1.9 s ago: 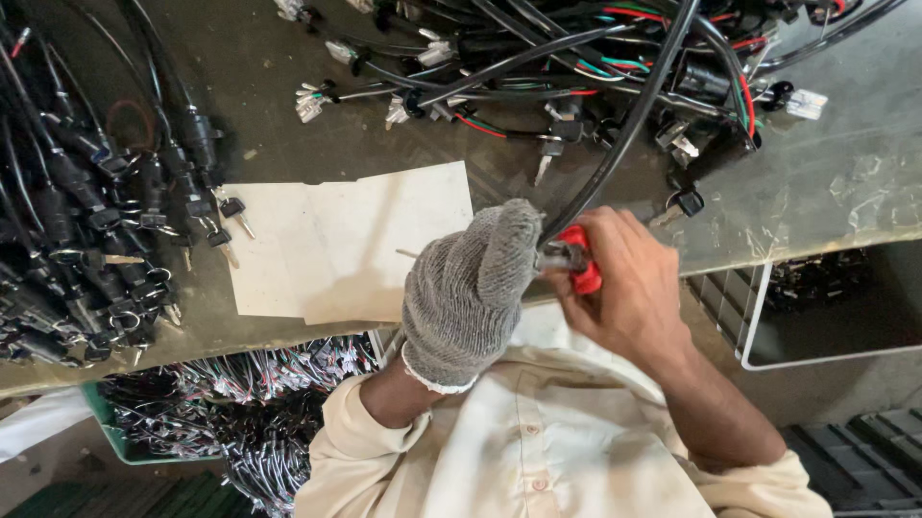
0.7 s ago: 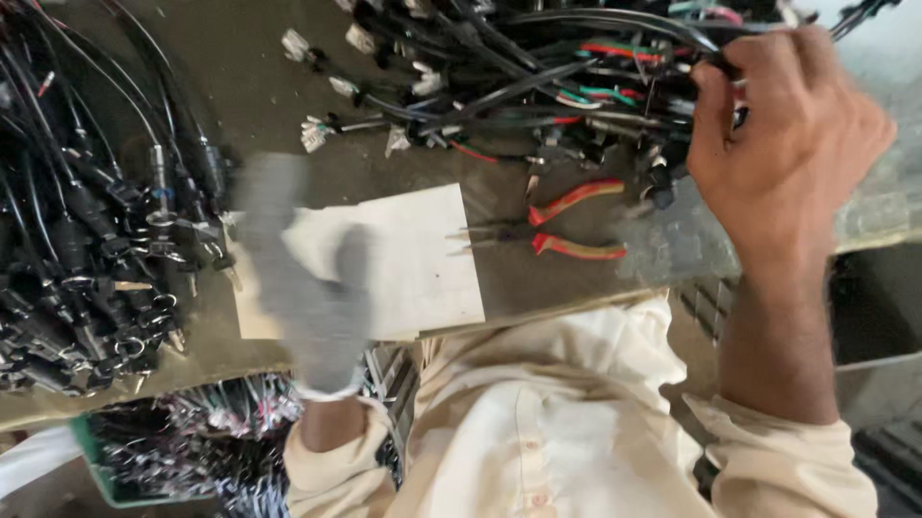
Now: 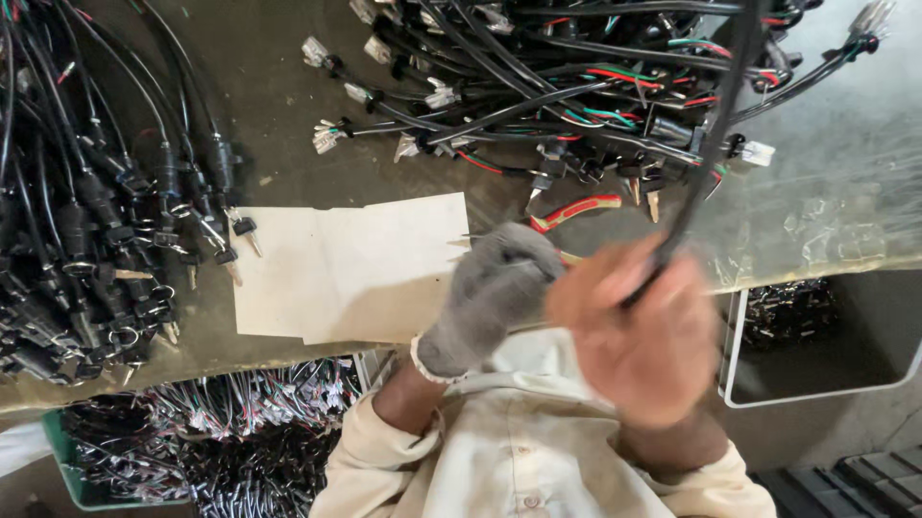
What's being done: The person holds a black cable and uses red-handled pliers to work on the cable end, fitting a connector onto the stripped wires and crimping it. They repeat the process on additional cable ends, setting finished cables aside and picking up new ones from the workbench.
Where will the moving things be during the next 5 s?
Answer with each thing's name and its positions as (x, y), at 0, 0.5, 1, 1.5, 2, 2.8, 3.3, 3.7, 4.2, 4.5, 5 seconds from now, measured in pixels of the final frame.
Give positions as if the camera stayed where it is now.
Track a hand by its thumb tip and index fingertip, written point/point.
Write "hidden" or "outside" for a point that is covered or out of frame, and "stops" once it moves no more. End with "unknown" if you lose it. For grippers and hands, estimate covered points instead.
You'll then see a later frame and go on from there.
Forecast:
red-handled pliers: (550, 224) (550, 224) (550, 224) (550, 224) (550, 224) (550, 224) (550, 224) (550, 224) (550, 224) (550, 224) (561, 246)
black cable with key switch: (684, 223) (441, 285) (651, 362) (620, 152) (410, 261) (416, 194) (398, 198) (447, 177) (424, 276) (469, 177) (533, 178)
left hand: (535, 277)/(548, 273) (386, 296)/(443, 284) (634, 388)/(648, 374) (527, 266)/(517, 257) (534, 293)/(521, 267) (536, 281)/(517, 248) (518, 269)/(502, 240) (533, 268)/(494, 226) (535, 381)/(565, 328) (551, 309)/(554, 295) (511, 295)/(513, 257)
right hand: (653, 297)/(605, 308) (504, 313)/(500, 287) (908, 259)/(777, 348) (759, 164)/(691, 115) (543, 288)/(547, 240) (543, 287)/(540, 240) (533, 286)/(518, 243) (543, 266)/(525, 262) (552, 349)/(501, 314) (559, 322)/(525, 273) (555, 273)/(558, 228)

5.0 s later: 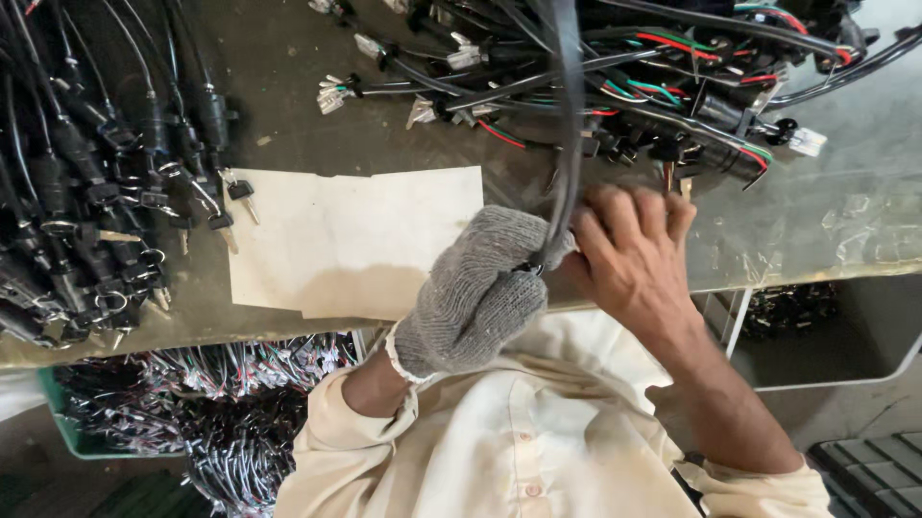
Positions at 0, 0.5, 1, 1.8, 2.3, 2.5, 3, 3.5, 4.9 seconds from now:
red-handled pliers: (594, 236) (600, 255) (595, 253) (572, 274) (569, 264) (567, 260) (583, 222) stops
black cable with key switch: (569, 158) (643, 185) (620, 177) (615, 166) (680, 236) (647, 175) (240, 66) stops
left hand: (529, 284)/(535, 243) (521, 289)/(548, 223) (544, 325)/(527, 228) (520, 286)/(525, 221) (555, 354)/(567, 254) (534, 276)/(528, 211) (336, 172)/(227, 120) (555, 236)/(541, 159) (651, 402)/(641, 361)
right hand: (569, 256)/(578, 210) (576, 275)/(578, 237) (561, 259)/(578, 229) (551, 286)/(574, 248) (526, 270)/(569, 250) (546, 270)/(568, 240) (582, 134)/(607, 75) unknown

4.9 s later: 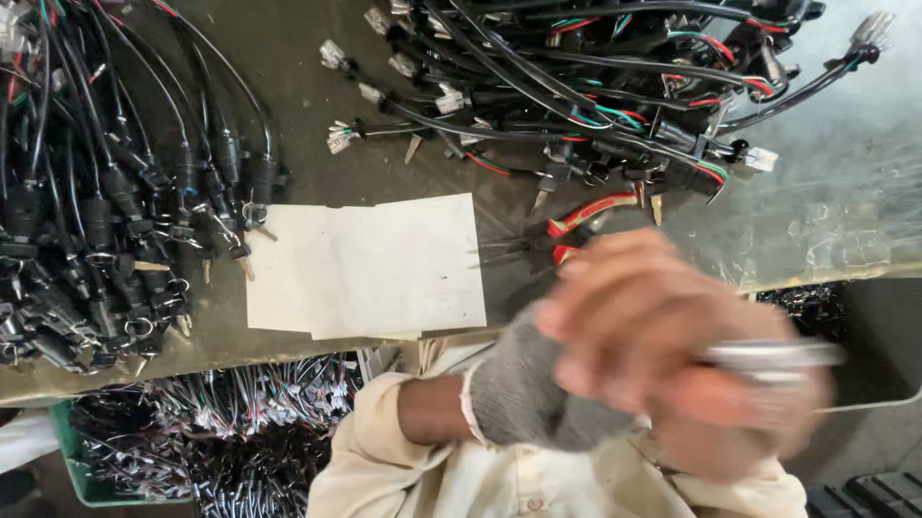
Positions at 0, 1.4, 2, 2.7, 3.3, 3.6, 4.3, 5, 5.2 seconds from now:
red-handled pliers: (562, 236) (562, 236) (562, 236) (562, 236) (694, 220) (570, 245) (560, 272) (570, 287) (560, 282)
black cable with key switch: (677, 367) (410, 247) (427, 233) (514, 140) (635, 186) (625, 198) (587, 191) (622, 190) (606, 174)
left hand: (631, 393)/(620, 357) (548, 293)/(518, 221) (551, 302)/(558, 243) (557, 264)/(555, 210) (537, 295)/(549, 257) (507, 302)/(522, 241) (526, 308)/(504, 231) (517, 304)/(518, 248) (506, 295)/(505, 243)
right hand: (676, 405)/(615, 297) (553, 282)/(548, 241) (549, 281)/(524, 272) (577, 266)/(577, 217) (637, 259)/(642, 214) (556, 273)/(549, 242) (544, 281)/(550, 244) (554, 286)/(570, 260) (541, 294)/(559, 260)

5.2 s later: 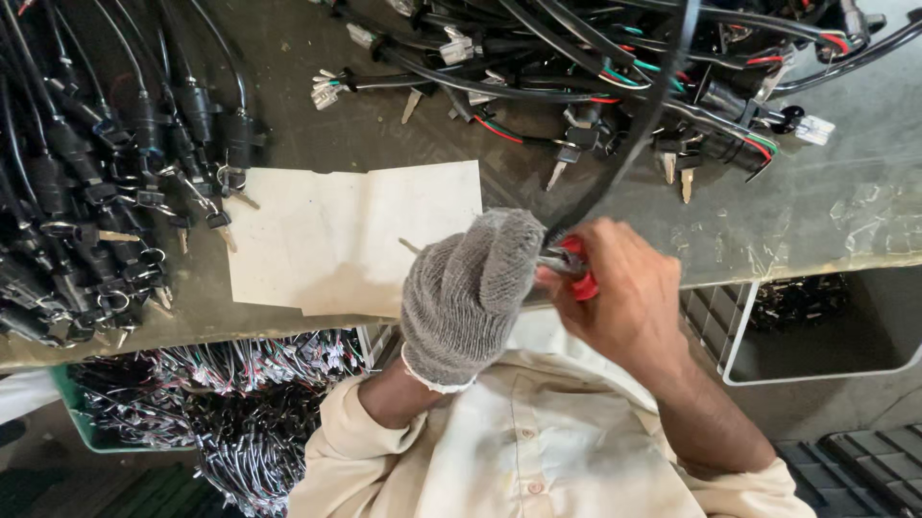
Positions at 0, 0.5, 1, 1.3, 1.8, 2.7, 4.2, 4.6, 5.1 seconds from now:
red-handled pliers: (573, 266) (580, 263) (561, 212) (572, 201) stops
black cable with key switch: (634, 144) (665, 200) (305, 202) hidden hidden hidden hidden hidden hidden
black cable with key switch: hidden hidden hidden (697, 64) (850, 225) (464, 251) (393, 281) (413, 242) (446, 190)
left hand: (512, 275)/(515, 223) (542, 318)/(542, 239) (366, 221)/(336, 178) (332, 169)/(203, 115) (644, 317)/(646, 246) (526, 302)/(553, 268) (549, 279)/(532, 249) (550, 275)/(543, 228) (567, 288)/(571, 231)
right hand: (549, 274)/(572, 238) (549, 252)/(570, 236) (530, 237)/(573, 175) (680, 131)/(713, 116) outside/(802, 208) (556, 307)/(596, 260) (570, 256)/(562, 216) (561, 266)/(564, 219) (579, 269)/(550, 228)

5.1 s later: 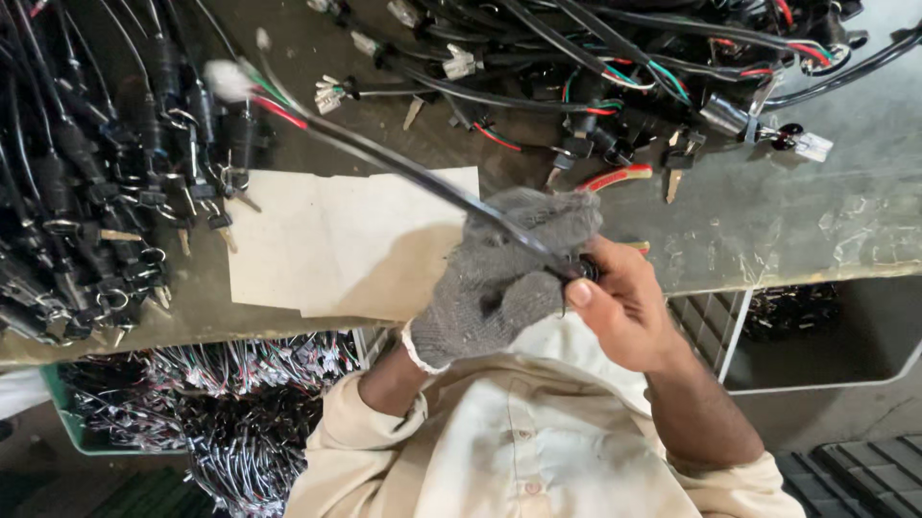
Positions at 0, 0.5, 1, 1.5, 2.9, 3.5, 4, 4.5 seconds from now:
red-handled pliers: (594, 186) (594, 186) (594, 186) (662, 249) (583, 269) (584, 279) (572, 217) (572, 217)
black cable with key switch: (447, 194) (439, 271) (443, 114) (691, 175) (650, 163) (665, 194) (122, 39) hidden
left hand: (563, 292)/(568, 236) (556, 342)/(566, 313) (496, 235)/(507, 191) (559, 301)/(571, 257) (516, 278)/(518, 218) (547, 335)/(562, 239) (278, 177)/(185, 124) (627, 280)/(610, 176)
right hand: (575, 275)/(547, 234) (573, 343)/(521, 301) (530, 291)/(576, 200) (613, 257)/(612, 241) (564, 281)/(585, 246) (543, 287)/(562, 245) (611, 113)/(648, 73) (707, 179)/(664, 200)

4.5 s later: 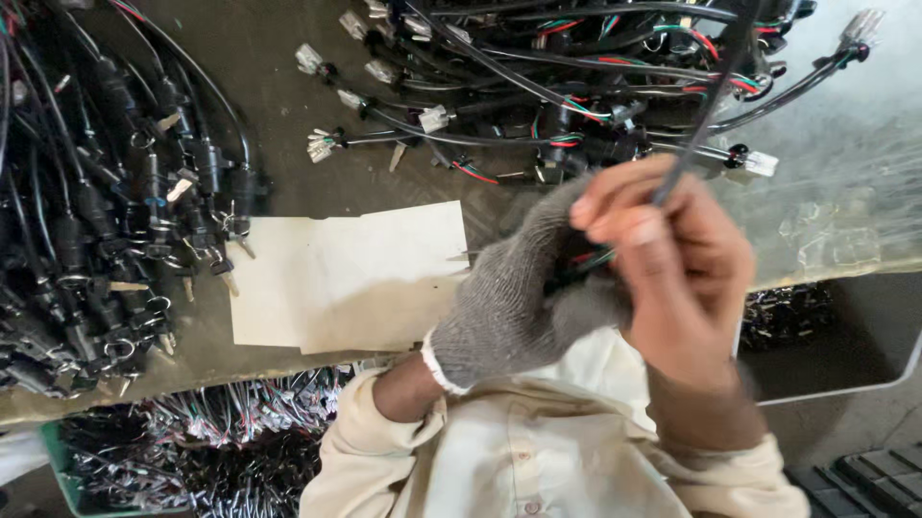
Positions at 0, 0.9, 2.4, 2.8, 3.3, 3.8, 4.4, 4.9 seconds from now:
red-handled pliers: (547, 240) (547, 240) (547, 240) (547, 240) (547, 240) (547, 240) (636, 250) (564, 272)
black cable with key switch: (670, 184) (463, 294) (385, 273) (457, 179) (438, 242) (489, 159) (589, 186) (616, 203)
left hand: (601, 294)/(576, 201) (464, 310)/(503, 282) (535, 304)/(512, 266) (544, 286)/(512, 220) (545, 353)/(559, 306) (534, 277)/(542, 238) (513, 304)/(531, 268) (518, 330)/(509, 227)
right hand: (652, 198)/(621, 219) (520, 329)/(528, 310) (555, 287)/(545, 247) (556, 285)/(541, 252) (550, 339)/(503, 312) (550, 284)/(562, 232) (557, 285)/(576, 256) (511, 268)/(564, 249)

